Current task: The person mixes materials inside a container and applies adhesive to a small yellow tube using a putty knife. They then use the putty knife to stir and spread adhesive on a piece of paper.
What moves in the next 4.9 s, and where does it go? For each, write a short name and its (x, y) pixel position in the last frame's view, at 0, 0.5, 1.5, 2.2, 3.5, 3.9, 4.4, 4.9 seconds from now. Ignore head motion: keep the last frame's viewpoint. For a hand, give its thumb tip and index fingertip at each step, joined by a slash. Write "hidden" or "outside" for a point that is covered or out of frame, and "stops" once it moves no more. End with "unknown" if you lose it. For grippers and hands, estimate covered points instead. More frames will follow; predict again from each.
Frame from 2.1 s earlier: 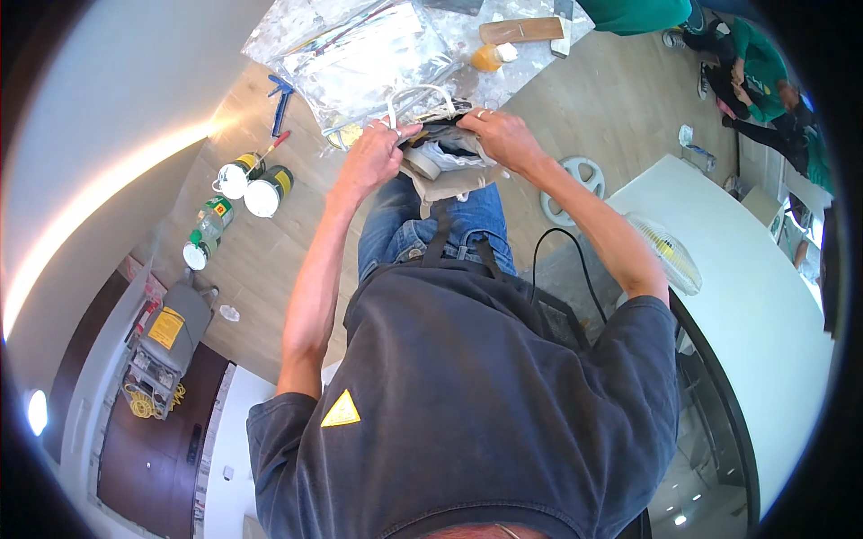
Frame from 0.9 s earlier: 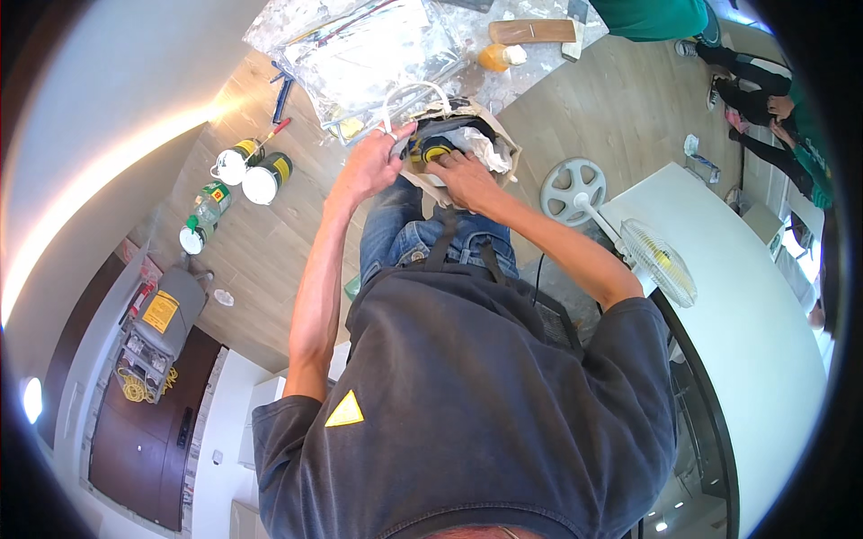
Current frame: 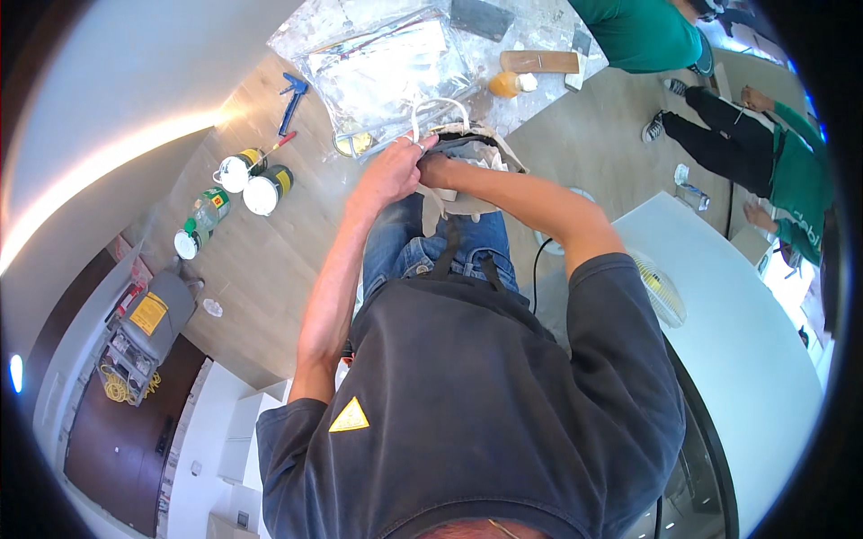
small glue tube with yellow cap: hidden hidden (440, 137) (433, 137) (411, 134) (428, 137) (433, 127) (417, 135)
left hand: (409, 166)/(432, 138) (411, 161)/(434, 135) (406, 133)/(418, 121) (424, 140)/(428, 139) (401, 139)/(405, 123) (412, 145)/(419, 130) (422, 139)/(431, 122) (410, 140)/(414, 126)
right hand: (412, 179)/(406, 172) (420, 174)/(415, 169) (477, 142)/(474, 132) (452, 143)/(449, 129) (420, 136)/(426, 140) (438, 142)/(434, 151) (447, 137)/(453, 142) (478, 122)/(467, 127)

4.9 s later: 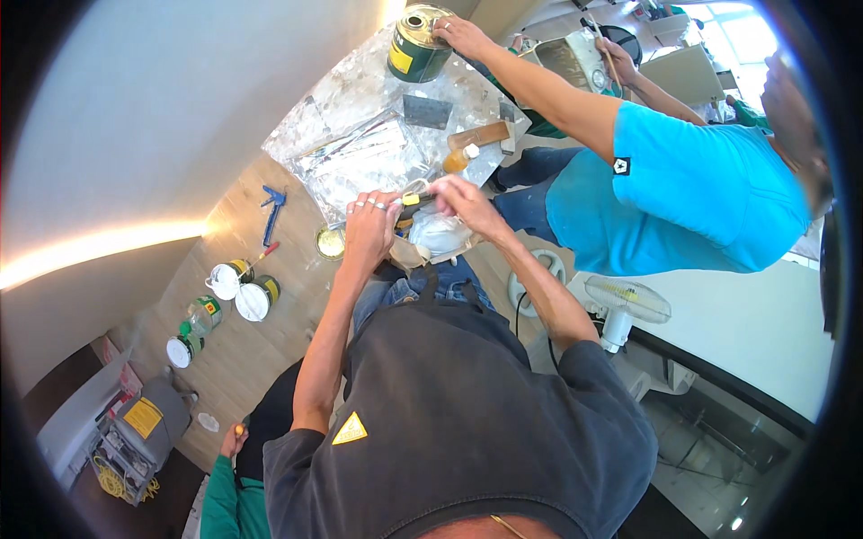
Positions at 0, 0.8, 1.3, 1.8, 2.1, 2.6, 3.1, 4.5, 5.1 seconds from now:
small glue tube with yellow cap: (401, 202) (398, 214) (394, 218) (400, 216) (410, 219) (426, 227) (500, 230) (470, 295) (336, 322)
left hand: (396, 206)/(397, 196) (400, 223)/(396, 212) (397, 224)/(392, 215) (405, 223)/(398, 211) (411, 230)/(404, 217) (432, 238)/(426, 227) (503, 243)/(496, 227) (470, 301)/(465, 285) (345, 332)/(338, 315)
right hand: (442, 186)/(434, 193) (452, 174)/(477, 154) (447, 175)/(456, 162) (469, 204)/(474, 192) (423, 216)/(413, 211) (440, 215)/(419, 219) (515, 226)/(492, 224) (493, 294)/(459, 290) (349, 317)/(322, 307)

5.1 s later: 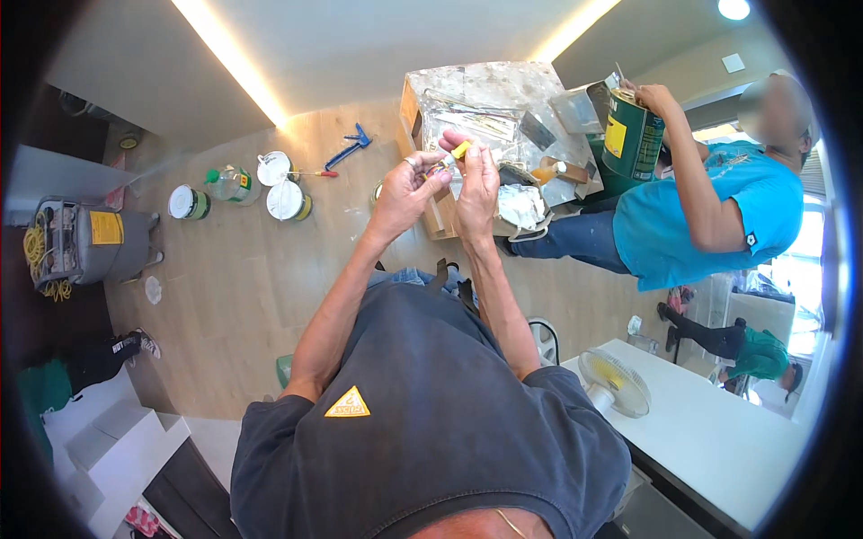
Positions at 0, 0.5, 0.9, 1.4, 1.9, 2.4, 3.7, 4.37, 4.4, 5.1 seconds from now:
beige canvas tote bag: (518, 205) (518, 205) (518, 205) (518, 205) (518, 205) (518, 205) (502, 201) (507, 197) (506, 198) (497, 204)
small glue tube with yellow cap: (450, 158) (440, 160) (437, 160) (437, 157) (425, 148) (418, 147) (437, 162) (497, 220) (497, 222) (486, 227)
left hand: (446, 175)/(446, 162) (434, 167)/(438, 168) (431, 165)/(433, 165) (417, 151)/(419, 151) (408, 140)/(412, 137) (408, 140)/(413, 142) (437, 149)/(443, 153) (495, 221)/(492, 218) (498, 224)/(496, 221) (485, 229)/(486, 225)
right hand: (477, 148)/(453, 135) (460, 152)/(455, 145) (457, 151)/(453, 145) (469, 155)/(464, 149) (452, 160)/(446, 153) (431, 165)/(429, 157) (535, 204)/(549, 196) (542, 199)/(543, 189) (543, 197)/(544, 187) (477, 214)/(470, 205)

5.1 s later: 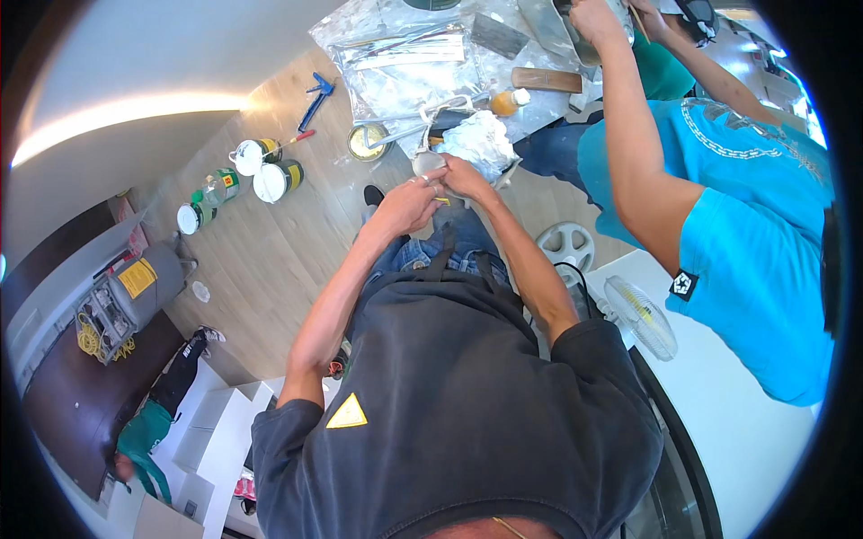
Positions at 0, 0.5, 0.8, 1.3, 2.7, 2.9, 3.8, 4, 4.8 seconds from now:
small glue tube with yellow cap: (440, 201) (431, 199) (432, 200) (422, 173) (323, 127) (312, 127) (241, 152) (245, 149) (295, 63)
yellow utility knife: hidden hidden hidden hidden (379, 156) (352, 154) (240, 139) (254, 131) (331, 61)
left hand: (437, 205)/(440, 196) (426, 202)/(431, 195) (428, 202)/(435, 192) (424, 180)/(425, 175) (322, 123)/(333, 126) (311, 121)/(323, 125) (238, 150)/(249, 146) (241, 147)/(253, 142) (290, 57)/(308, 59)
right hand: (438, 170)/(430, 158) (447, 147)/(449, 144) (451, 146)/(452, 147) (454, 153)/(453, 142) (379, 175)/(373, 153) (352, 159)/(348, 147) (245, 148)/(245, 148) (257, 134)/(258, 137) (313, 77)/(330, 69)

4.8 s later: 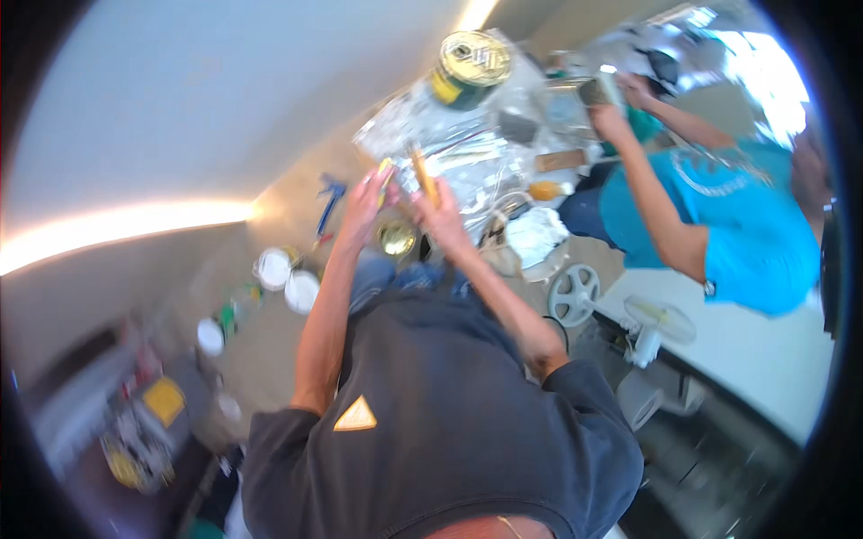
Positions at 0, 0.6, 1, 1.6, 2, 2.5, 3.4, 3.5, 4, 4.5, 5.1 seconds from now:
small glue tube with yellow cap: (384, 178) (432, 161) (466, 175) (429, 190) (419, 218) (439, 190) (526, 290) (522, 296) (499, 298) (511, 308) (440, 227)
yellow utility knife: (423, 177) (460, 177) (488, 199) (487, 195) (469, 205) (479, 228) (545, 316) (548, 316) (550, 312) (563, 309) (495, 243)
left hand: (380, 172)/(393, 173) (430, 156)/(441, 154) (458, 172)/(468, 169) (428, 186)/(433, 185) (415, 222)/(424, 221) (429, 193)/(441, 182) (524, 298)/(531, 282) (519, 304)/(526, 288) (498, 309)/(500, 291) (508, 316)/(513, 302) (434, 233)/(439, 222)
right hand: (413, 194)/(419, 183) (435, 184)/(450, 180) (461, 200)/(480, 196) (459, 197)/(474, 194) (445, 210)/(460, 205) (463, 218)/(479, 213) (532, 315)/(535, 300) (535, 315)/(539, 298) (531, 309)/(537, 292) (538, 308)/(544, 293) (486, 248)/(481, 233)

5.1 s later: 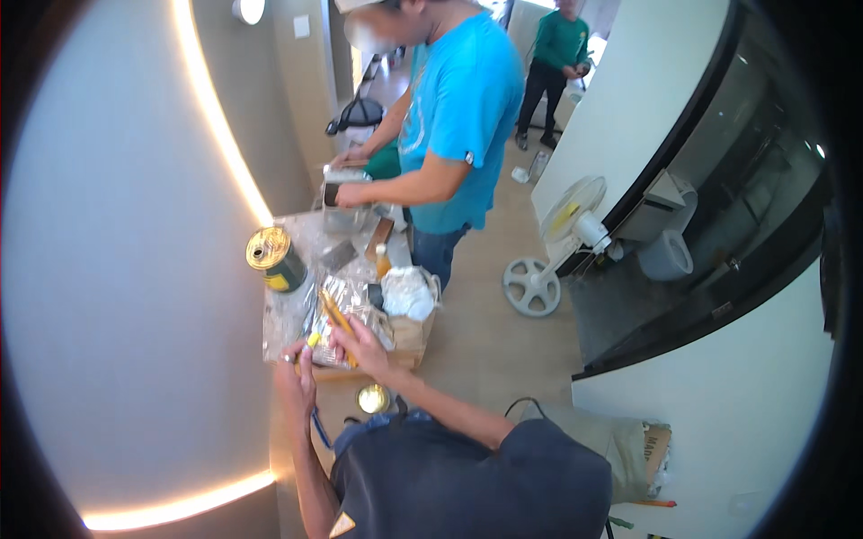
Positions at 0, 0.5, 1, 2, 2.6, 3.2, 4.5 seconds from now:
small glue tube with yellow cap: (306, 346) (275, 372) (282, 354) (308, 390) (343, 385) (335, 353) (341, 363)
yellow utility knife: (338, 323) (353, 355) (335, 356) (420, 316) (413, 316) stops
left hand: (305, 352)/(304, 345) (274, 376)/(278, 376) (276, 358)/(279, 356) (306, 393)/(308, 391) (341, 389)/(340, 388) (332, 355)/(332, 356) (340, 365)/(340, 365)
right hand: (334, 331)/(330, 327) (347, 351)/(346, 358) (336, 348)/(332, 350) (420, 325)/(424, 319) (414, 308)/(407, 307) (413, 277)/(410, 271) (391, 239)/(398, 237)

